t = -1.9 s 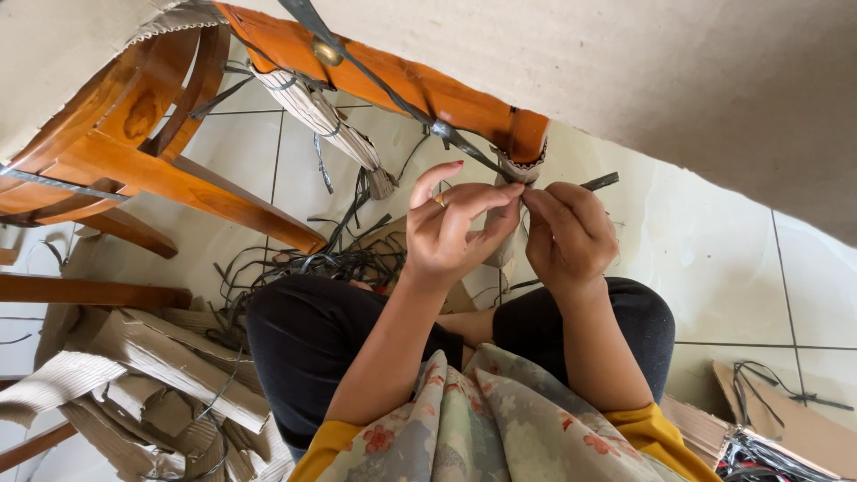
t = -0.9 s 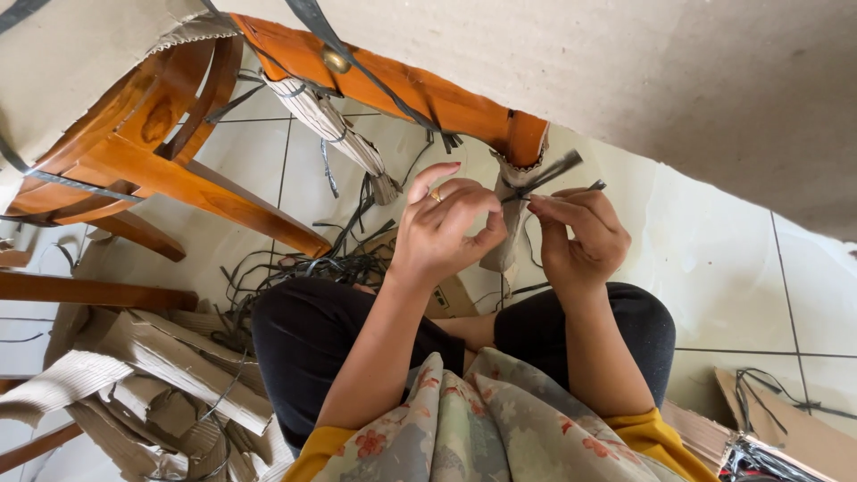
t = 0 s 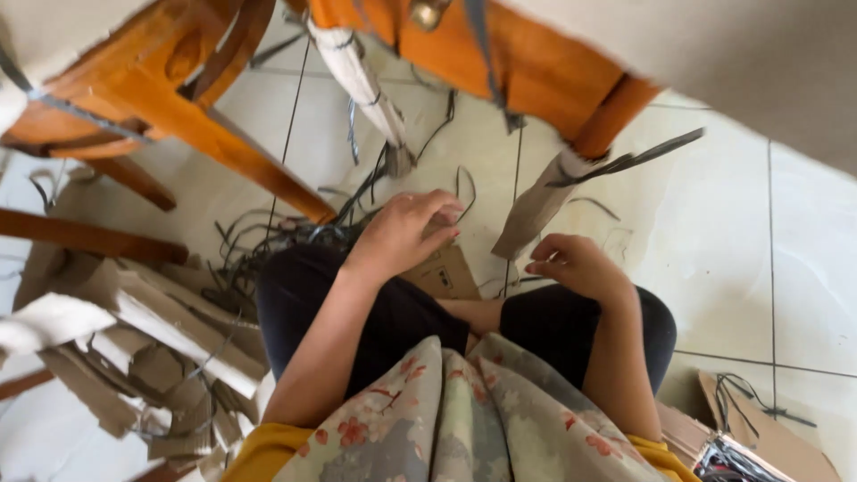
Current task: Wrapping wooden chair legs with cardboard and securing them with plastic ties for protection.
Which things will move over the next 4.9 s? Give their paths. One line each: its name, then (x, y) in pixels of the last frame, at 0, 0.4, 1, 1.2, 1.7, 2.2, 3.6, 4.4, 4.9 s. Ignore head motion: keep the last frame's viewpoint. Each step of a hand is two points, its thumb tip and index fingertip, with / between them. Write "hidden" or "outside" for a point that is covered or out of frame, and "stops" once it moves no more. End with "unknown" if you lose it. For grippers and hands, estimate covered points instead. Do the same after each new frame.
black plastic tie: hidden hidden hidden (411, 239) (452, 236) (458, 250) (596, 249) (530, 232) (515, 206)
left hand: (452, 229)/(456, 210) (465, 339)/(462, 331) (460, 330)/(458, 334) (462, 331)/(461, 336) (464, 317)/(456, 312) (455, 251)/(452, 234) (519, 238)/(511, 200) (517, 189)/(519, 188) (526, 187)/(535, 162)
right hand: (534, 267)/(533, 255) (456, 281)/(454, 272) (388, 253)/(394, 215) (429, 244)/(426, 240) (461, 237)/(459, 246) (460, 259)/(458, 268) (625, 267)/(619, 275) (554, 206)/(561, 185) (529, 197)/(546, 179)

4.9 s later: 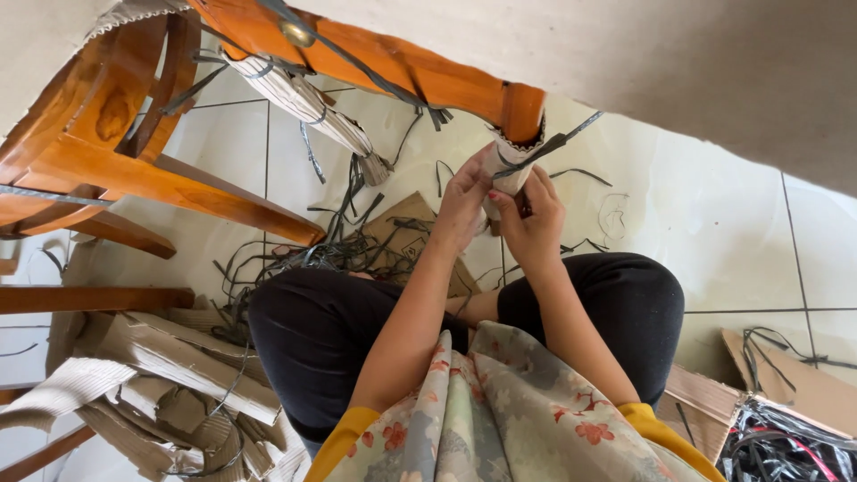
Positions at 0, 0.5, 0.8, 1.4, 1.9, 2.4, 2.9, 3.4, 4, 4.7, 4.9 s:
black plastic tie: (487, 198) (456, 167) (459, 191) (452, 195) (468, 205) (499, 198) (515, 198) (521, 196) (523, 196) (544, 192) (545, 198)
left hand: (496, 176)/(500, 150) (494, 170)/(491, 162) (491, 180)/(492, 173) (457, 198)/(465, 196) (434, 194)/(474, 196) (508, 205)/(513, 195) (511, 200)/(519, 211) (522, 202)/(523, 205) (519, 196)/(528, 196) (536, 193)/(538, 189) (528, 194)/(532, 188)
right hand: (499, 187)/(512, 165) (491, 189)/(509, 190) (496, 184)/(510, 189) (493, 183)/(510, 188) (493, 185)/(509, 186) (493, 186)/(508, 185) (516, 179)/(522, 163) (530, 179)/(528, 181) (521, 227)/(520, 232) (572, 185)/(563, 193) (576, 201)/(570, 206)

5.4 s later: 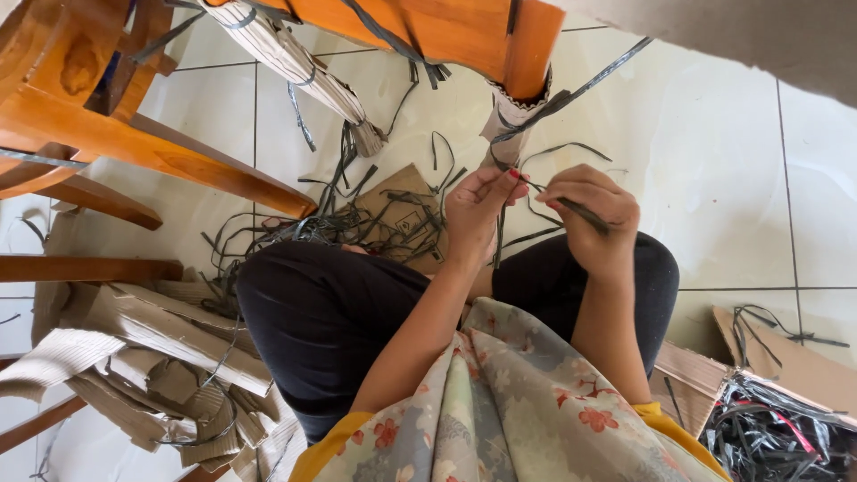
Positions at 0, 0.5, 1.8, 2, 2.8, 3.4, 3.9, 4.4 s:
black plastic tie: (530, 183) (504, 173) (521, 204) (522, 210) (505, 179) (508, 172) (515, 171) (516, 171)
left hand: (516, 173)/(514, 170) (512, 181)/(514, 179) (511, 184)/(509, 184) (512, 184)/(509, 182) (513, 187)/(512, 185) (512, 190)/(510, 188) (516, 186)/(514, 185) (518, 184)/(514, 184)
right hand: (538, 194)/(539, 199) (520, 161)/(505, 162) (540, 234)/(544, 234) (527, 212)/(519, 213) (510, 165)/(530, 168) (510, 170)/(521, 177) (525, 175)/(525, 167) (530, 180)/(545, 162)

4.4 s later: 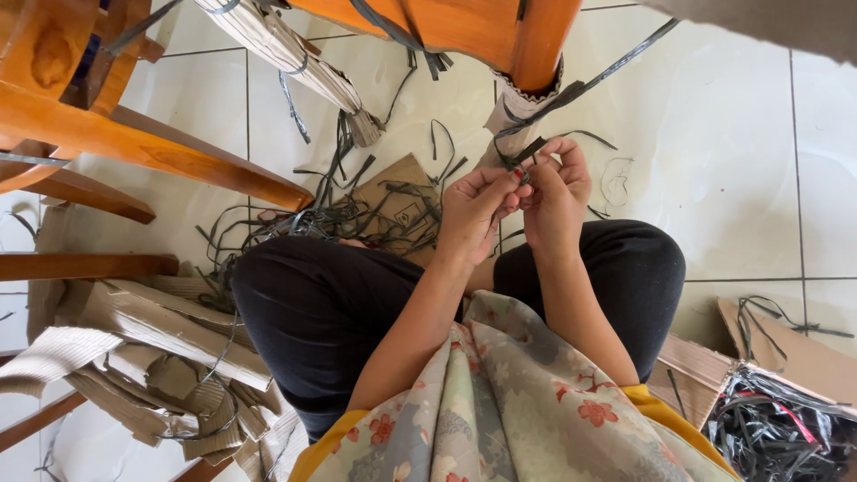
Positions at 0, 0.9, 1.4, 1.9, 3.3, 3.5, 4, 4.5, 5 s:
black plastic tie: (518, 162) (523, 177) (523, 187) (515, 163) (519, 151) (517, 150) (518, 149) (518, 163) (517, 158)
left hand: (521, 176)/(517, 176) (520, 183)/(517, 182) (505, 193)/(513, 187) (459, 160)/(476, 179) (511, 163)/(511, 163) (506, 165)/(513, 164) (508, 157)/(506, 153) (516, 155)/(514, 150) (517, 168)/(513, 152)
right hand: (533, 172)/(548, 153) (526, 184)/(536, 172) (587, 189)/(562, 220) (568, 177)/(563, 196) (525, 142)/(548, 166) (527, 142)/(550, 165) (528, 144)/(556, 169) (519, 187)/(525, 193) (572, 169)/(569, 149)

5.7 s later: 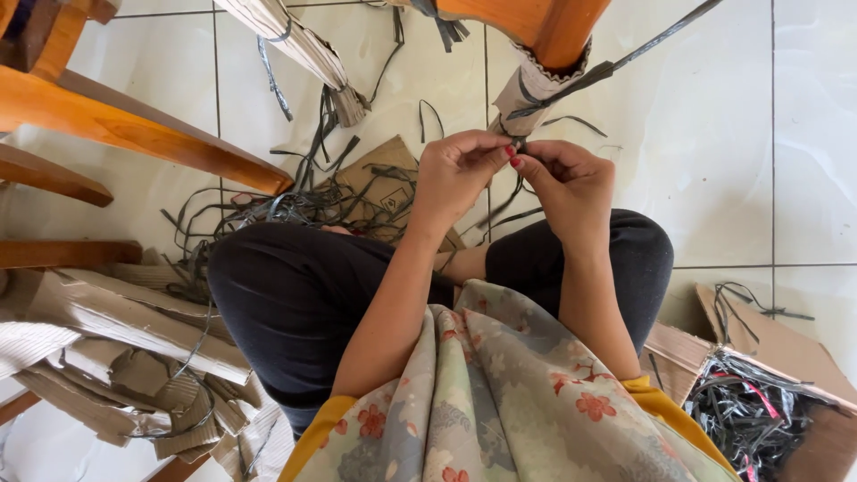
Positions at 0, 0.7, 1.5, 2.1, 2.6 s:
left hand: (511, 147)/(512, 139) (518, 154)/(520, 157) (510, 153)/(504, 141) (501, 161)/(508, 155) (486, 148)/(488, 144)
right hand: (510, 155)/(520, 152) (528, 153)/(526, 146) (530, 147)/(549, 140) (522, 154)/(544, 140) (553, 144)/(572, 139)

